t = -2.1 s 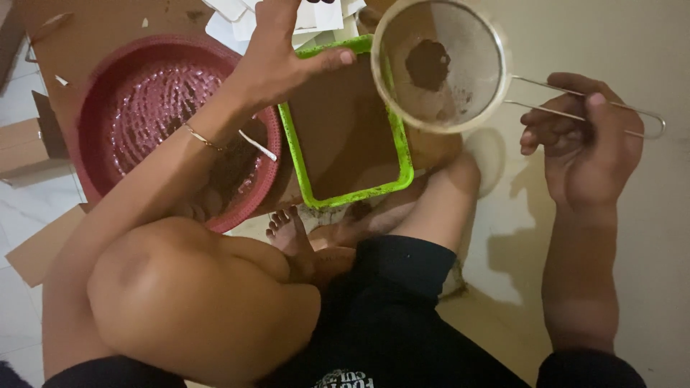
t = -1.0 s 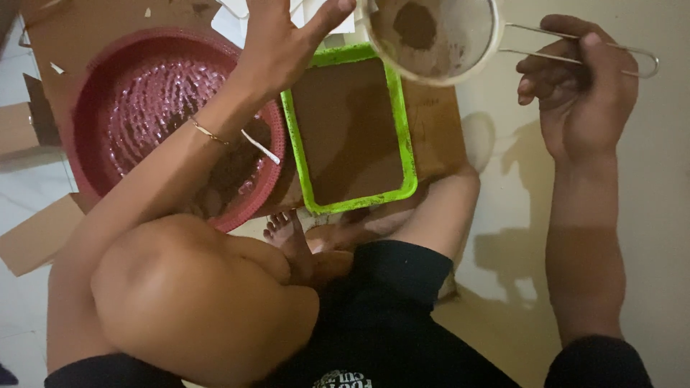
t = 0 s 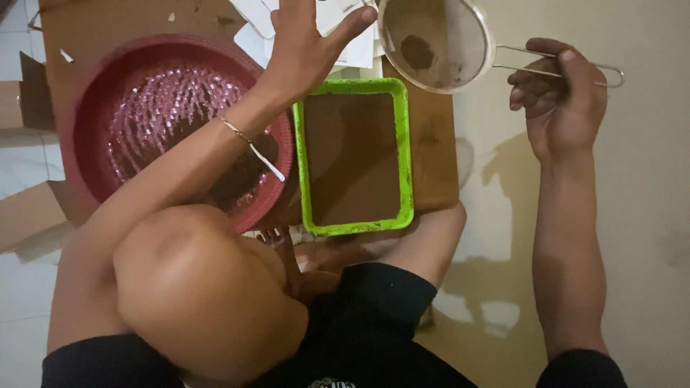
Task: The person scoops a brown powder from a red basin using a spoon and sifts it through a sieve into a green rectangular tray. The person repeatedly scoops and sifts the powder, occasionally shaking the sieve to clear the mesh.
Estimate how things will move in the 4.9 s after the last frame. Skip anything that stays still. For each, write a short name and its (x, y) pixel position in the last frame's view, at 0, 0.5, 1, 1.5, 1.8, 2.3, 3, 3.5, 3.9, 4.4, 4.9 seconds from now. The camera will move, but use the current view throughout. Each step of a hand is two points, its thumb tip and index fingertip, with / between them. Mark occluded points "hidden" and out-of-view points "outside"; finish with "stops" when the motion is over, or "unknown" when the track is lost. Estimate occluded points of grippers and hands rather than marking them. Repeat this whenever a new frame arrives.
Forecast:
metal mesh sieve with wire handle: (437, 39) (435, 23) (422, 24) (403, 27) (397, 11) (385, 21) (382, 35) (375, 57) (367, 71) (355, 127) (279, 148)
left hand: (372, 15)/outside (362, 9)/outside (352, 5)/outside (330, 1)/outside outside outside (303, 16)/outside (296, 30)/outside (291, 44)/outside (269, 158)/(272, 159) (221, 224)/(201, 228)
right hand: (570, 54)/(538, 40) (564, 46)/(531, 32) (554, 42)/(521, 27) (533, 35)/(502, 21) (526, 28)/(493, 15) (516, 25)/(482, 16) (513, 48)/(479, 36) (503, 78)/(471, 65) (483, 106)/(456, 89) (395, 197)/(396, 174) (303, 229)/(303, 214)

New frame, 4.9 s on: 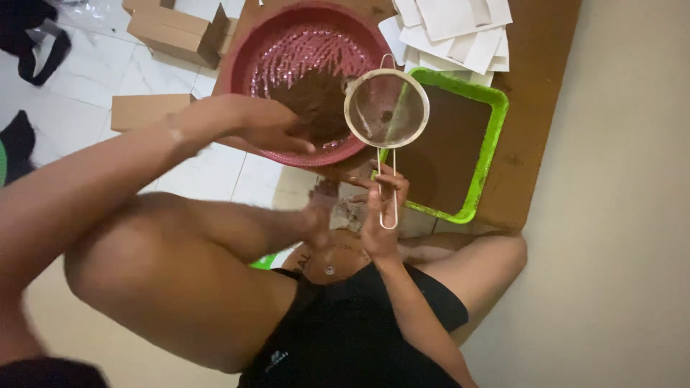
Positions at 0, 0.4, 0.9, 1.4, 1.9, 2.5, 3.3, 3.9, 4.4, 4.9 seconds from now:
metal mesh sieve with wire handle: (386, 109) (366, 105) (295, 72) (287, 69) (290, 39) (287, 54) (239, 28) (238, 38) (244, 42) (257, 54)
metal spoon: (357, 111) (357, 111) (357, 111) (357, 111) (357, 111) (357, 111) (354, 96) (371, 96) (364, 104) (324, 66)
left hand: (311, 150)/(289, 150) (333, 160)/(332, 178) (258, 144)/(259, 138) (246, 134)/(247, 132) (247, 149)/(253, 129) (196, 69)/(238, 73) (144, 39)/(195, 42) (150, 37)/(199, 46) (163, 40)/(207, 48) (176, 42)/(220, 56)
right hand: (373, 187)/(377, 176) (291, 205)/(326, 161) (273, 151)/(287, 116) (264, 114)/(263, 128) (269, 67)/(257, 77) (250, 77)/(244, 83) (363, 116)/(369, 108) (386, 109)/(390, 110) (374, 104)/(377, 105) (337, 78)/(333, 73)

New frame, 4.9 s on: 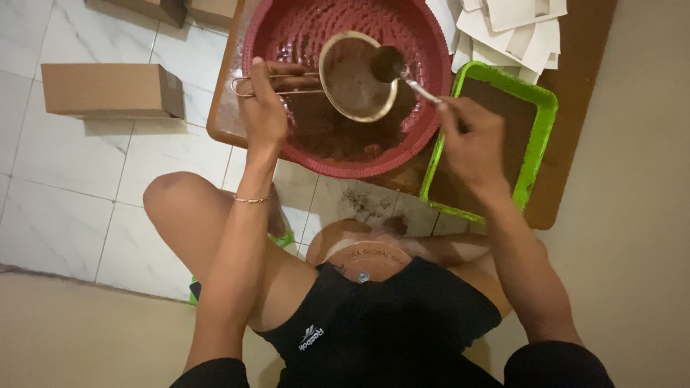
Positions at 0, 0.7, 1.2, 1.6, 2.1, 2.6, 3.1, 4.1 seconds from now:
metal mesh sieve with wire handle: (357, 78) (361, 77) (361, 78) (347, 63) (346, 49) (358, 59) (363, 90) (463, 135)
metal spoon: (411, 83) (397, 83) (401, 81) (445, 82) (420, 142) (414, 148) (414, 148) hidden
left hand: (257, 59)/(303, 74) (252, 56)/(302, 72) (251, 55)/(299, 71) (225, 51)/(279, 59) (213, 56)/(260, 54) (227, 55)/(280, 55) (232, 66)/(287, 78) (361, 105)/(398, 116)
right hand: (442, 109)/(435, 101) (425, 111)/(420, 97) (428, 109)/(424, 99) (473, 109)/(461, 106) (442, 160)/(431, 154) (424, 208)/(456, 174) (458, 273)/(465, 249) (546, 172)/(576, 137)

